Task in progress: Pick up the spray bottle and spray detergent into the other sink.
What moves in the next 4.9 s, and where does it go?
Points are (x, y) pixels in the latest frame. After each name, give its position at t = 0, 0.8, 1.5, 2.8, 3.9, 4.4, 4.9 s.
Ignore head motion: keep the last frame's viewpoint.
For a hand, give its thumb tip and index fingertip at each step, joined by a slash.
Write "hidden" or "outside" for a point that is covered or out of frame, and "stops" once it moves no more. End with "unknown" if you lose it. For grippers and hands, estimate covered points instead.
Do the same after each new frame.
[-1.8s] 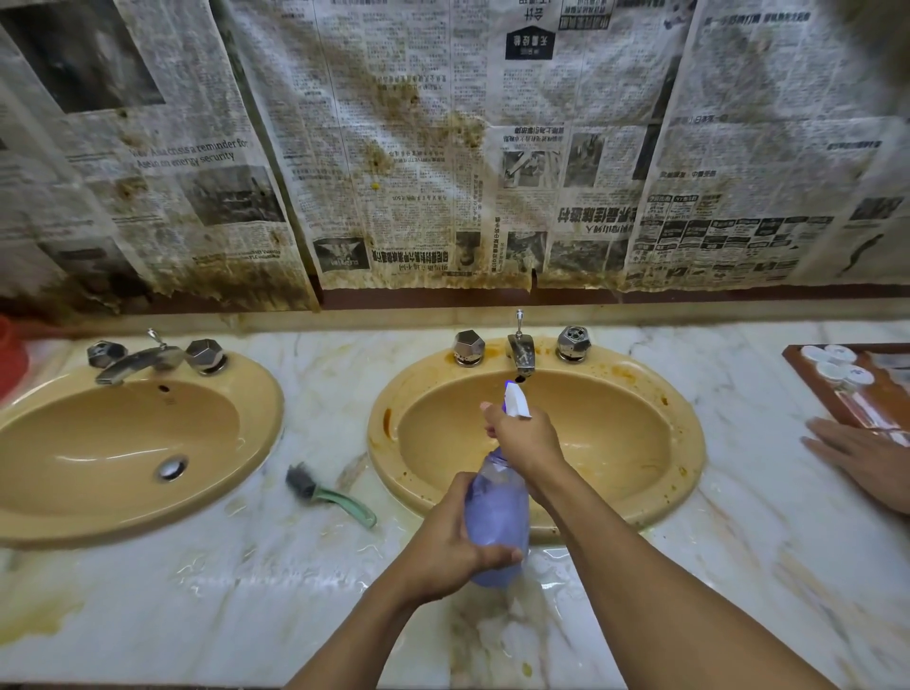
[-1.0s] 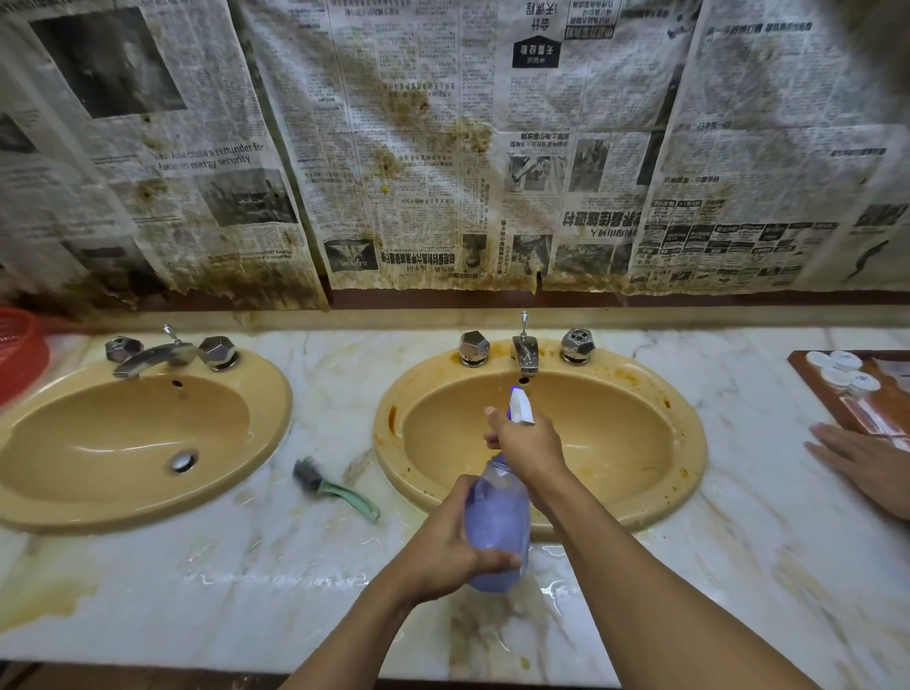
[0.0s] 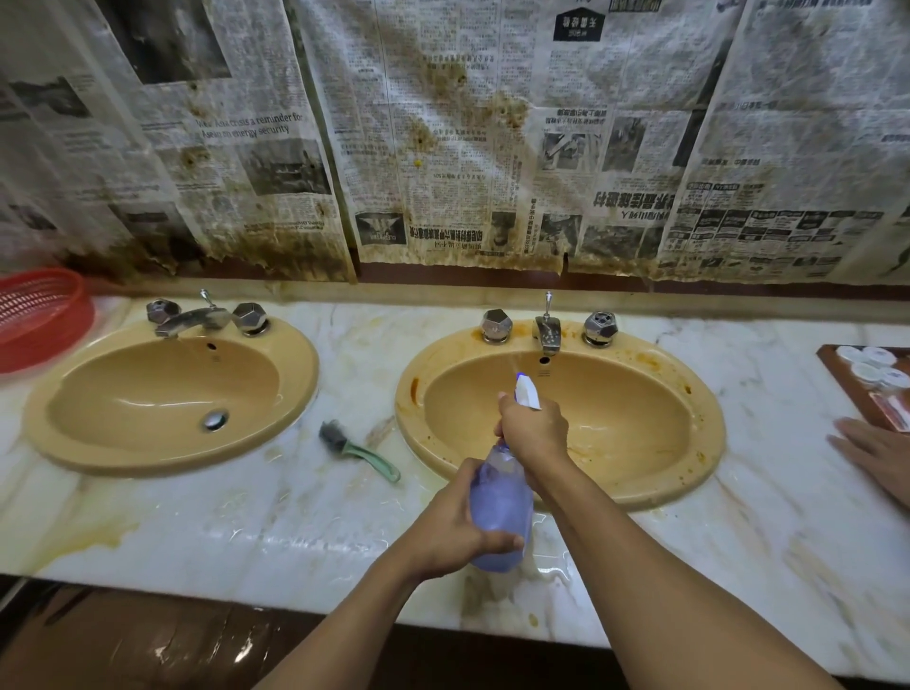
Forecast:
purple spray bottle: (502, 489) (465, 518) (405, 546) (388, 621) outside outside outside
left hand: (524, 537)/(501, 472) (481, 566)/(464, 495) (426, 599)/(404, 529) (411, 684)/(388, 598) outside/(473, 648) outside/(508, 641) outside/(576, 658)
right hand: (506, 396)/(502, 419) (467, 426)/(465, 446) (393, 447)/(405, 465) (375, 501)/(389, 527) (484, 563)/(487, 584) (517, 561)/(522, 590) (601, 570)/(603, 601)

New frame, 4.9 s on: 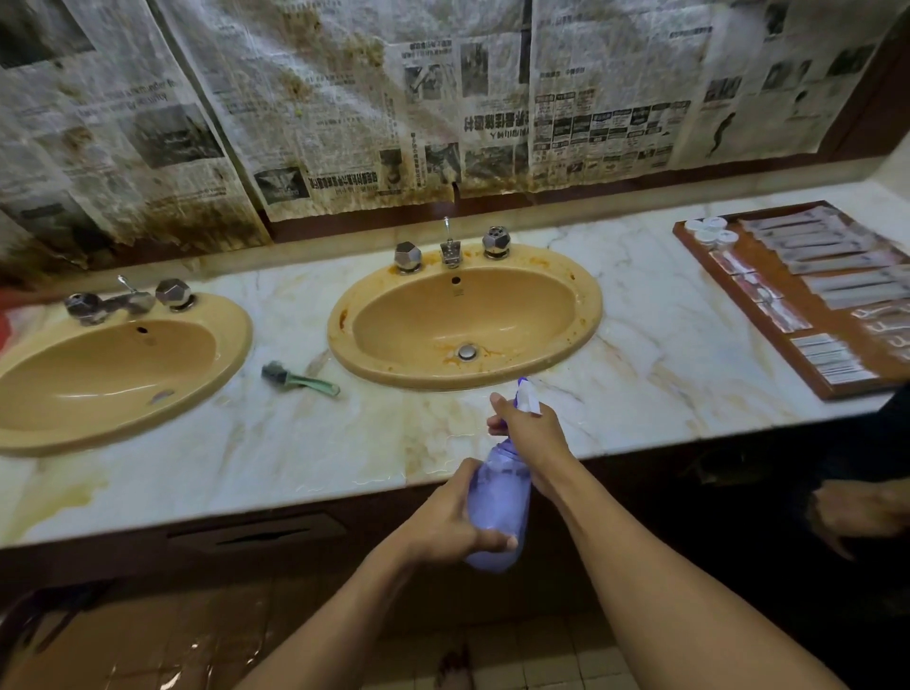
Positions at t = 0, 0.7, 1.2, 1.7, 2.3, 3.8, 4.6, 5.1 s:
purple spray bottle: (500, 489) (531, 466) (536, 426) (579, 396) (583, 362) (528, 323) (530, 329) (581, 347)
left hand: (518, 535)/(489, 465) (547, 508)/(521, 450) (545, 462)/(529, 415) (596, 425)/(574, 389) (597, 387)/(575, 358) (543, 342)/(525, 316) (547, 353)/(530, 317) (600, 365)/(579, 337)
right hand: (494, 395)/(500, 417) (527, 374)/(532, 382) (545, 336)/(560, 345) (591, 327)/(590, 324) (590, 300)/(588, 298) (518, 254)/(520, 274) (510, 256)/(512, 273) (574, 274)/(589, 272)

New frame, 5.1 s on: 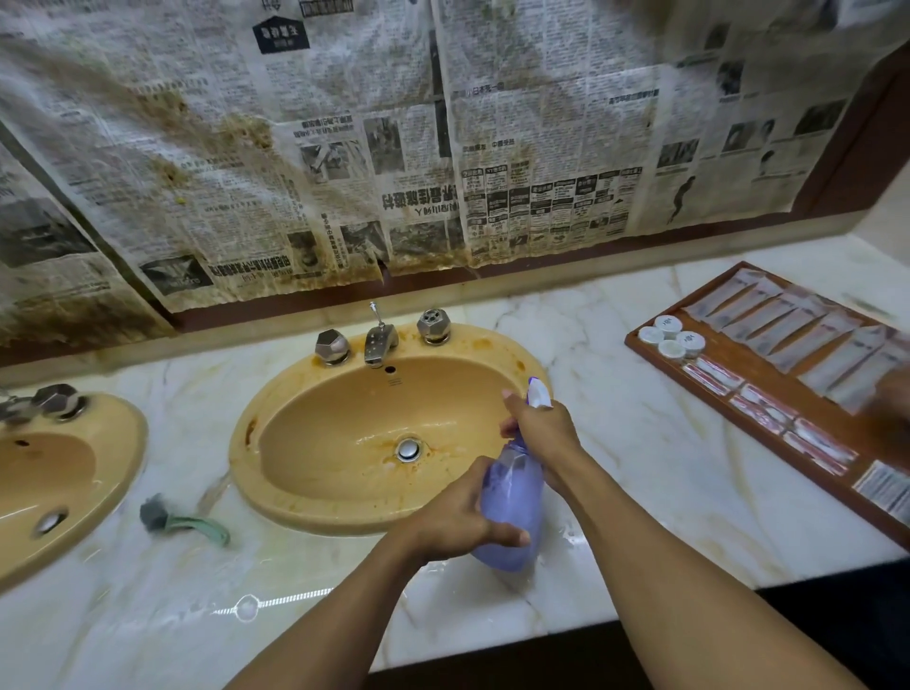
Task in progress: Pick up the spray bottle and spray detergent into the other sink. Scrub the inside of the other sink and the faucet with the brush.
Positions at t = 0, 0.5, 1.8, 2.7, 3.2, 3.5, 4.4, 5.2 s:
purple spray bottle: (513, 491) (513, 504) (174, 611) (100, 616) stops
green scrub brush: (183, 522) (183, 522) (183, 522) (183, 522) (231, 503) (388, 424) (434, 434) (425, 437)
left hand: (530, 534)/(511, 481) (532, 554)/(509, 499) (166, 639)/(134, 597) (159, 662)/(146, 674) (173, 603)/(189, 581) (266, 522)/(266, 487) (266, 497)/(259, 470) (243, 494)/(236, 467)
right hand: (505, 393)/(529, 379) (501, 409)/(515, 394) (110, 548)/(107, 545) (200, 525)/(201, 495) (267, 493)/(273, 487) (408, 428)/(405, 441) (440, 431)/(438, 428) (428, 427)/(433, 433)

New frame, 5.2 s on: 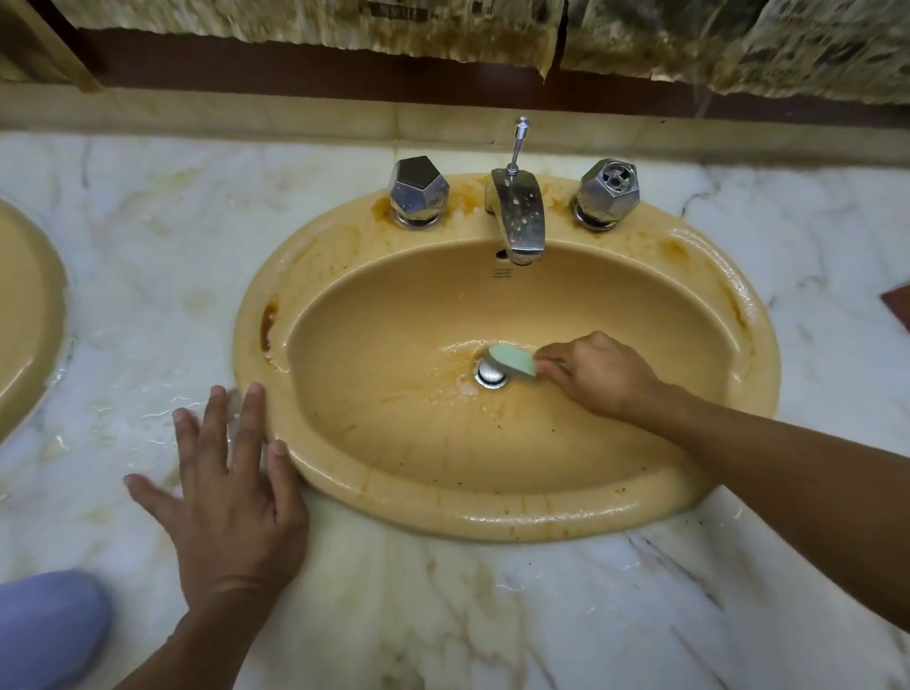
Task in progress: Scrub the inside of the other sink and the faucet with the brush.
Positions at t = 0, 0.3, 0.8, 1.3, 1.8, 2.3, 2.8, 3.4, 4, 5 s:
green scrub brush: (529, 366) (512, 378) (486, 371) (519, 389) (534, 379) (531, 363) (516, 344) (533, 398) (564, 393) (622, 389)
left hand: (269, 448)/(249, 390) (290, 443)/(263, 383) (285, 444)/(264, 384) (271, 441)/(250, 383) (283, 439)/(252, 382) (280, 438)/(251, 381) (280, 438)/(253, 377) (241, 446)/(226, 389) (249, 444)/(230, 394) (246, 434)/(222, 381)
right hand: (544, 358)/(541, 362) (525, 372)/(526, 375) (500, 365)/(503, 375) (537, 381)/(530, 386) (553, 371)/(540, 376) (554, 356)/(545, 366) (535, 341)/(531, 337) (549, 394)/(538, 388) (579, 376)/(569, 376) (631, 370)/(628, 371)

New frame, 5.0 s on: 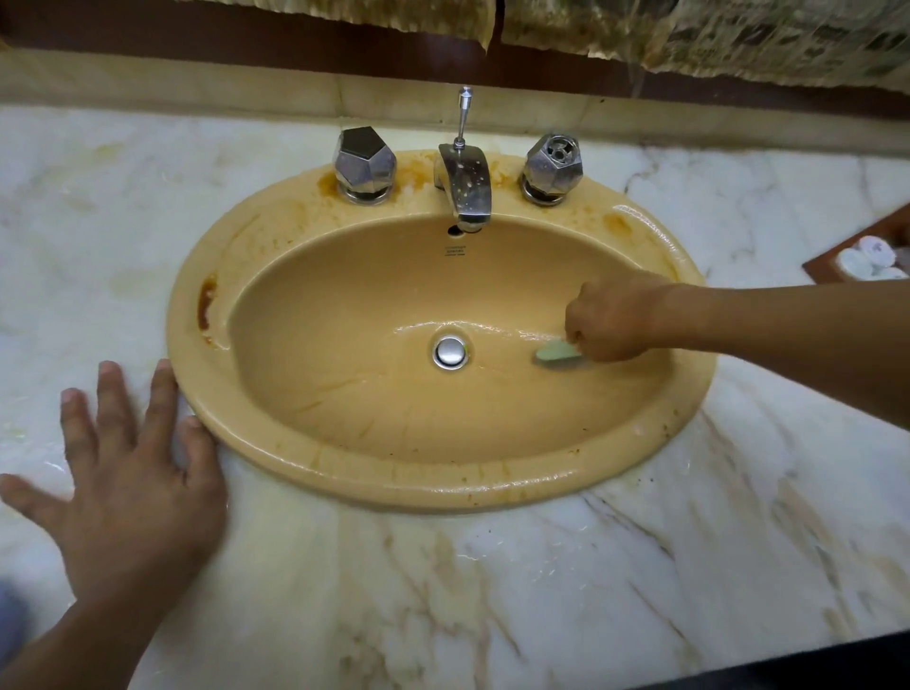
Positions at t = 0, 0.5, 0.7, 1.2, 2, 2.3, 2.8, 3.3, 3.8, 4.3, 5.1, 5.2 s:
green scrub brush: (572, 350) (549, 398) (536, 347) (565, 419) (496, 403) (484, 389) (527, 410) (560, 424) (649, 344) (554, 400) (597, 356) (609, 324)
right hand: (582, 340)/(580, 342) (561, 390)/(553, 392) (551, 347)/(542, 347) (574, 425)/(568, 422) (509, 385)/(495, 397) (495, 381)/(483, 382) (534, 406)/(524, 407) (573, 409)/(567, 418) (668, 343)/(669, 352) (569, 398)/(561, 402) (609, 341)/(603, 345) (626, 323)/(616, 326)

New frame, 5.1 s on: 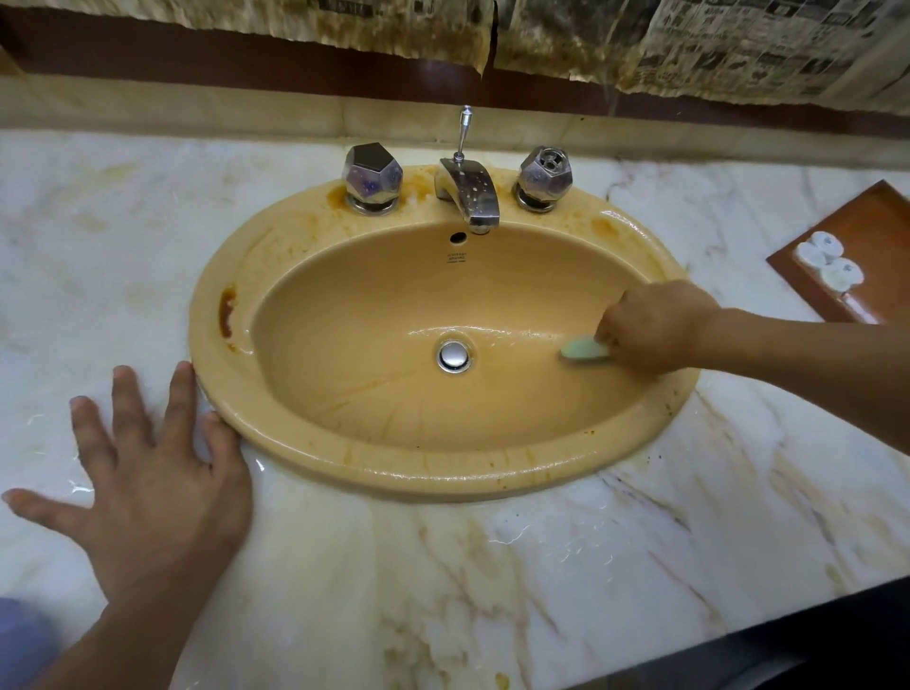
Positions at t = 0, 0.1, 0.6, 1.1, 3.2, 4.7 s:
green scrub brush: (597, 347) (606, 316) (616, 302) (595, 290) (641, 367) (578, 259)
right hand: (608, 332)/(601, 337) (623, 314)/(612, 318) (641, 305)/(617, 300) (616, 287)/(598, 275) (652, 350)/(689, 341) (599, 255)/(585, 242)

